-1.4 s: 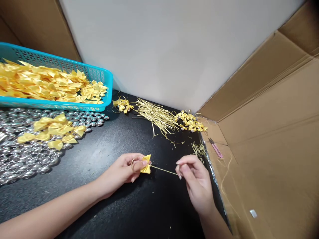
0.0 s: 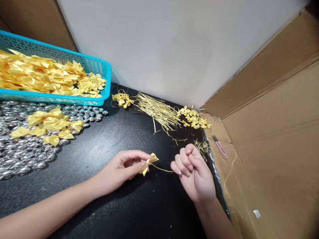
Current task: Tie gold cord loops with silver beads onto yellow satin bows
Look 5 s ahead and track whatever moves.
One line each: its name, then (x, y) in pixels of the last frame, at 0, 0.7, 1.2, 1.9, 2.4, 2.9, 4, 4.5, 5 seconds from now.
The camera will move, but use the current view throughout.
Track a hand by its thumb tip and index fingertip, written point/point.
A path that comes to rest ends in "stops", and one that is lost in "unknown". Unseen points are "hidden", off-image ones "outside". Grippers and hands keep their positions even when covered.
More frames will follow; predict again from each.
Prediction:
yellow satin bow: (149, 163) (150, 167) (151, 163) (151, 162) (151, 161) (152, 164) (149, 155) (148, 159) (148, 156)
gold cord: (161, 169) (166, 174) (160, 168) (147, 180) (148, 174) (147, 180) (150, 165) (146, 170) (147, 170)
left hand: (151, 164)/(152, 165) (153, 170)/(156, 171) (153, 167)/(156, 163) (153, 167)/(154, 162) (152, 163)/(153, 160) (152, 165)/(152, 167) (148, 159)/(146, 162) (151, 159)/(147, 163) (148, 158)/(145, 162)
right hand: (189, 153)/(189, 157) (215, 176)/(209, 183) (170, 165)/(165, 170) (153, 169)/(152, 173) (153, 170)/(153, 172) (148, 172)/(153, 170) (155, 172)/(152, 175) (151, 172)/(149, 175) (156, 178)/(158, 181)

